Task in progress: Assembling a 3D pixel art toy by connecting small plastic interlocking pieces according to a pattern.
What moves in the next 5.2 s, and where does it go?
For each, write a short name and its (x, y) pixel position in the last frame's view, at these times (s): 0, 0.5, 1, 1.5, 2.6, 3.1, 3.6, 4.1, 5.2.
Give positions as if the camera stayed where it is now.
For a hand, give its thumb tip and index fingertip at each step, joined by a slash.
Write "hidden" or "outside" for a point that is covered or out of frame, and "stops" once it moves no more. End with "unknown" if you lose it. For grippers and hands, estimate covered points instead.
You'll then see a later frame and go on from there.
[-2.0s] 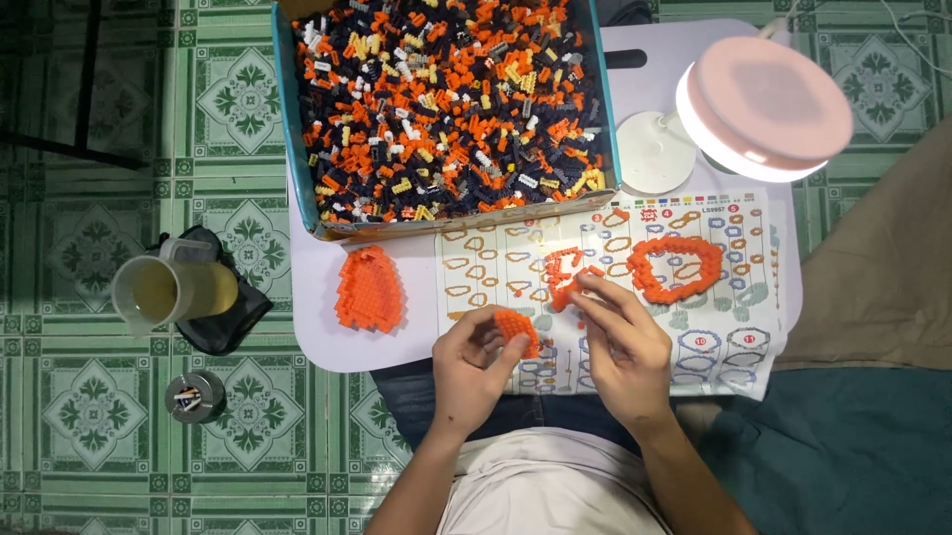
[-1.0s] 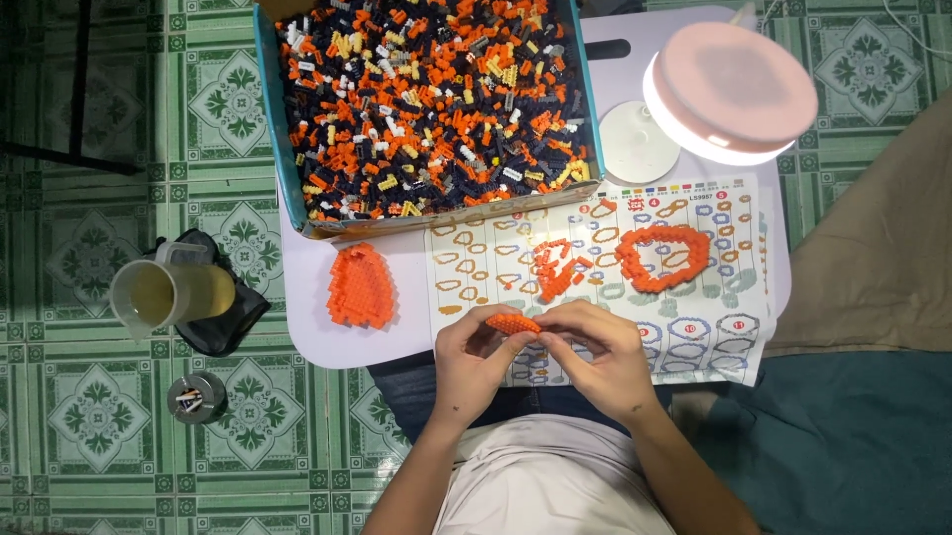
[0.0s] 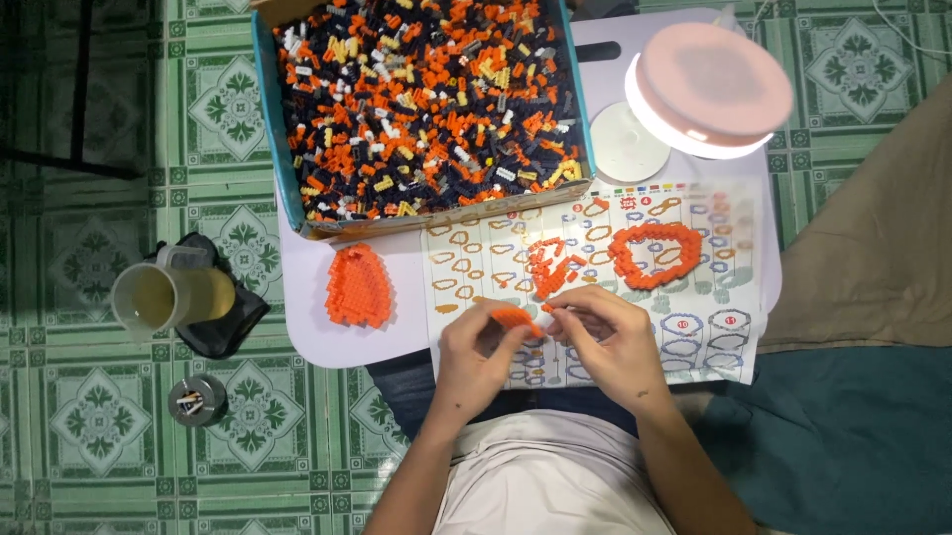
flat orange brick assembly: (513, 318) (511, 333) (506, 327) (505, 335) (506, 333) (500, 329) (510, 330) (511, 343) (497, 337)
left hand: (531, 331)/(528, 323) (540, 332)/(534, 325) (532, 333)/(525, 328) (529, 340)/(527, 330) (521, 352)/(521, 338) (499, 334)/(501, 314) (512, 337)/(505, 316) (518, 353)/(520, 330) (519, 344)/(518, 331)
right hand: (559, 314)/(548, 305) (550, 323)/(538, 318) (552, 331)/(546, 322) (546, 341)/(538, 329) (528, 331)/(522, 315) (543, 313)/(530, 293) (526, 332)/(518, 320) (525, 342)/(520, 331) (531, 334)/(521, 324)

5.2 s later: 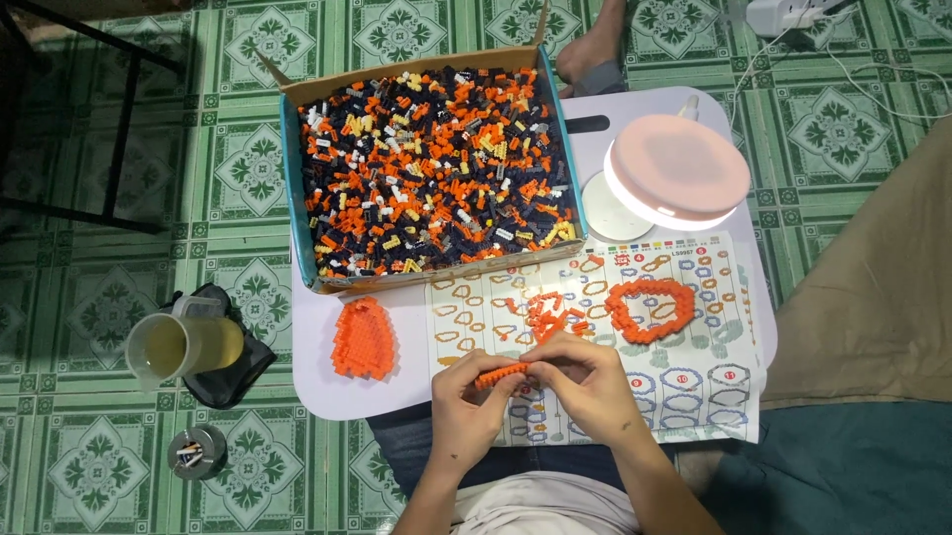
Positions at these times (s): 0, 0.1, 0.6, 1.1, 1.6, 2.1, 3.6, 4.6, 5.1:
flat orange brick assembly: (501, 374) (501, 375) (499, 357) (500, 363) (507, 379) (489, 357) (492, 369) stops
left hand: (522, 381)/(520, 368) (522, 381)/(521, 368) (506, 368)/(498, 352) (510, 370)/(507, 357) (506, 392)/(515, 376) (497, 367)/(491, 350) (507, 378)/(501, 368) (510, 372)/(509, 364) (510, 369)/(509, 361)
right hand: (533, 372)/(523, 362) (534, 371)/(524, 363) (529, 367)/(522, 348) (527, 368)/(520, 359) (531, 381)/(526, 375) (532, 367)/(519, 342) (523, 372)/(517, 358) stops

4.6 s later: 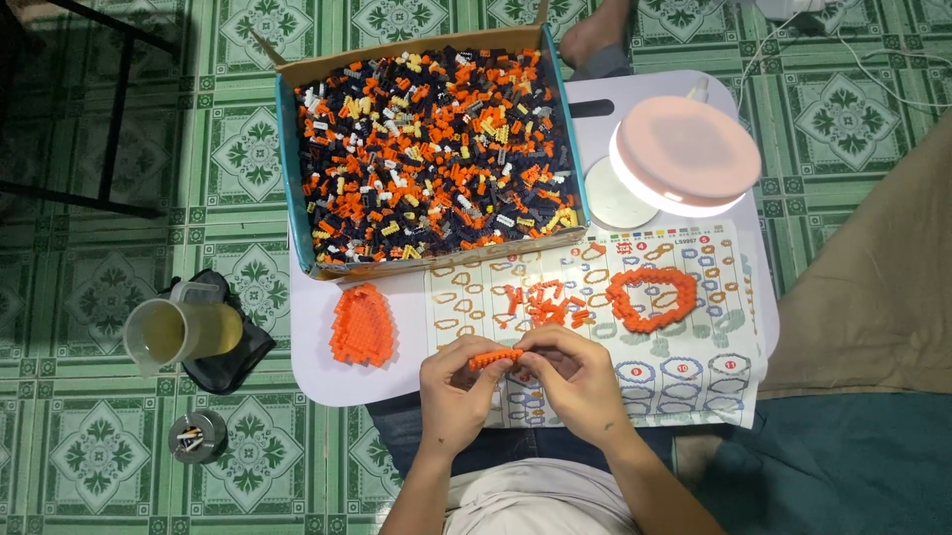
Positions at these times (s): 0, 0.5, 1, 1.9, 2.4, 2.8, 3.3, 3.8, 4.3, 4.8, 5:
flat orange brick assembly: (495, 357) (497, 355) (499, 350) (504, 353) (505, 350) (510, 357) (509, 352) (515, 346) (504, 348) (493, 340) (494, 340)
left hand: (510, 363)/(510, 356) (511, 360)/(510, 352) (506, 360)/(493, 343) (510, 365)/(504, 350) (509, 363)/(501, 350) (516, 368)/(520, 354) (514, 362)/(508, 352) (520, 360)/(519, 333) (505, 359)/(500, 337) (498, 349)/(493, 333) (498, 346)/(495, 333)
right hand: (524, 363)/(517, 351) (520, 366)/(518, 350) (519, 360)/(517, 343) (521, 360)/(516, 349) (523, 358)/(518, 347) (536, 344)/(530, 326) (525, 357)/(513, 348) (532, 345)/(518, 312) (529, 363)/(523, 340) (520, 365)/(514, 339) (522, 361)/(516, 336)

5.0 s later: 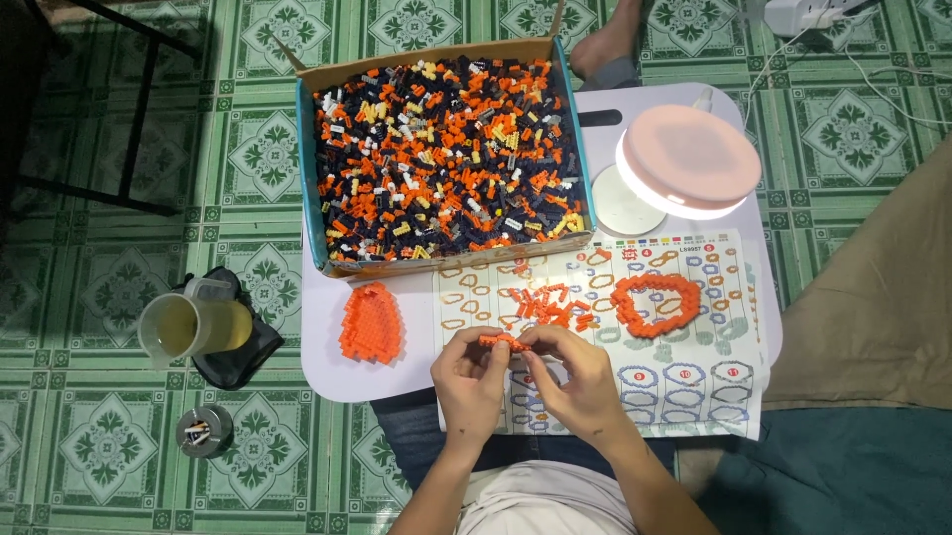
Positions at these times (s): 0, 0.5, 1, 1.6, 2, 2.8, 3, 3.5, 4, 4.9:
flat orange brick assembly: (501, 342) (502, 345) (507, 359) (507, 392) (511, 367) (518, 375) (517, 363) (524, 380) (530, 372) (531, 371)
left hand: (505, 349)/(501, 335) (510, 342)/(494, 343) (517, 368)/(509, 353) (503, 401)/(512, 384) (523, 379)/(520, 359) (527, 393)/(528, 370) (521, 386)/(521, 351) (520, 392)/(518, 381) (530, 384)/(527, 365) (530, 381)/(528, 370)
right hand: (528, 364)/(523, 339) (528, 366)/(523, 344) (528, 371)/(522, 343) (532, 391)/(523, 380) (534, 374)/(525, 366) (534, 364)/(529, 351) (536, 360)/(526, 335) (538, 387)/(528, 376) (538, 386)/(527, 363) (540, 383)/(530, 361)

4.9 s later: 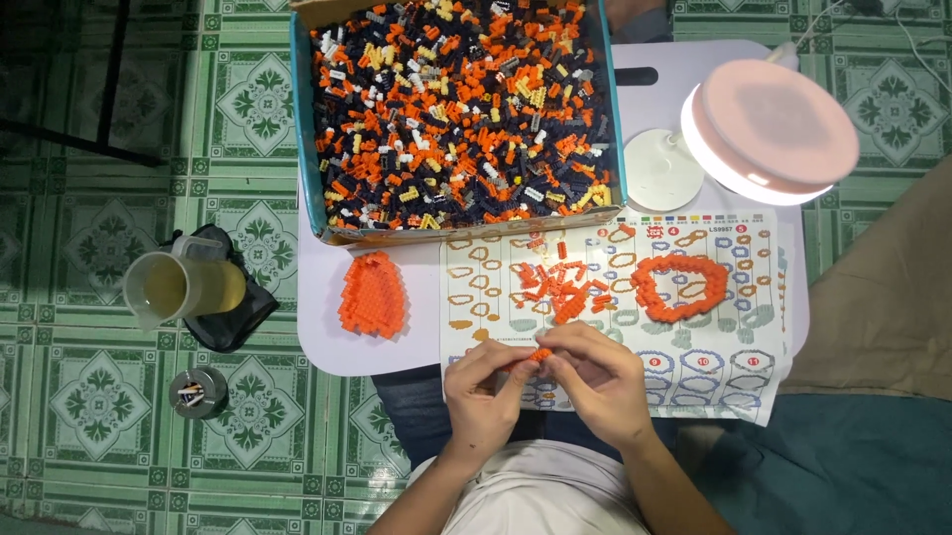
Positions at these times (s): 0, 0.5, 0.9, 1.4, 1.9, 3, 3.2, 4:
flat orange brick assembly: (540, 355) (543, 353) (540, 354) (548, 356) (544, 355) (569, 376) (537, 348) (538, 359)
left hand: (538, 365)/(537, 354) (539, 369)/(538, 352) (536, 367)/(537, 354) (540, 369)/(542, 352) (541, 367)/(543, 348) (562, 387)/(570, 372) (531, 360)/(529, 339) (537, 372)/(533, 359)
right hand: (549, 367)/(539, 344) (551, 360)/(541, 343) (552, 360)/(541, 346) (552, 373)/(545, 347) (585, 334)/(568, 314) (570, 355)/(561, 342) (574, 342)/(561, 312) (546, 374)/(542, 358)

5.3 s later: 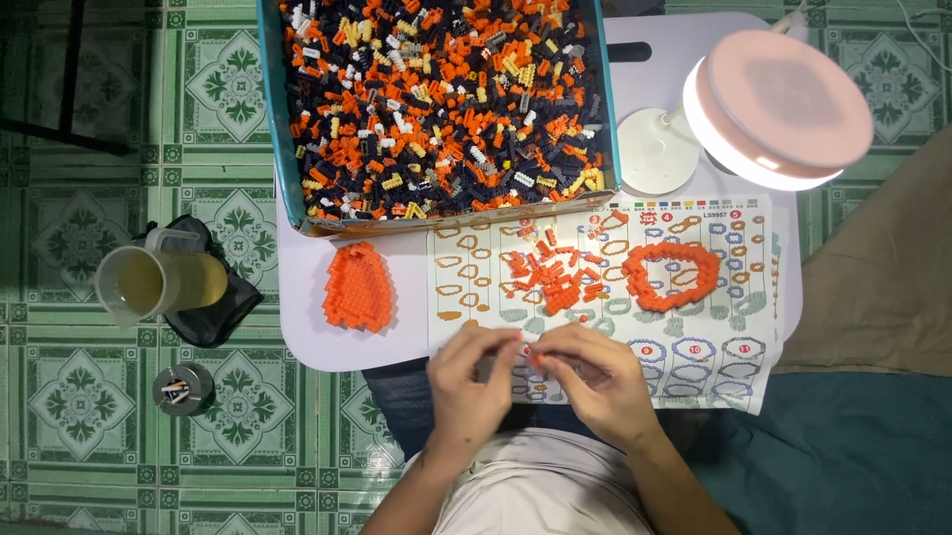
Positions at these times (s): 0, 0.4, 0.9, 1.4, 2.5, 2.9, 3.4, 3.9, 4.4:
orange brick ring: (671, 275) (671, 275) (693, 244) (692, 246) (684, 243) stops
pile of loose orange bricks: (553, 275) (553, 275) (565, 251) (580, 263) (573, 252) stops
small orange brick piece: hidden hidden hidden hidden (601, 299) (604, 304) (606, 304) (612, 319) (592, 302)
left hand: (515, 350)/(518, 336) (557, 317)/(556, 279) (616, 323)/(592, 260) (606, 302)/(581, 235) (576, 314)/(590, 290) (587, 315)/(593, 295) (592, 323)/(593, 300) (594, 323)/(600, 312) (588, 311)/(587, 295)
right hand: (544, 369)/(532, 355) (601, 308)/(589, 280) (666, 275)/(680, 232) (666, 272)/(676, 232) (663, 271)/(672, 235) (665, 273)/(676, 240) (620, 328)/(620, 294) (616, 331)/(612, 315) (596, 319)/(593, 296)

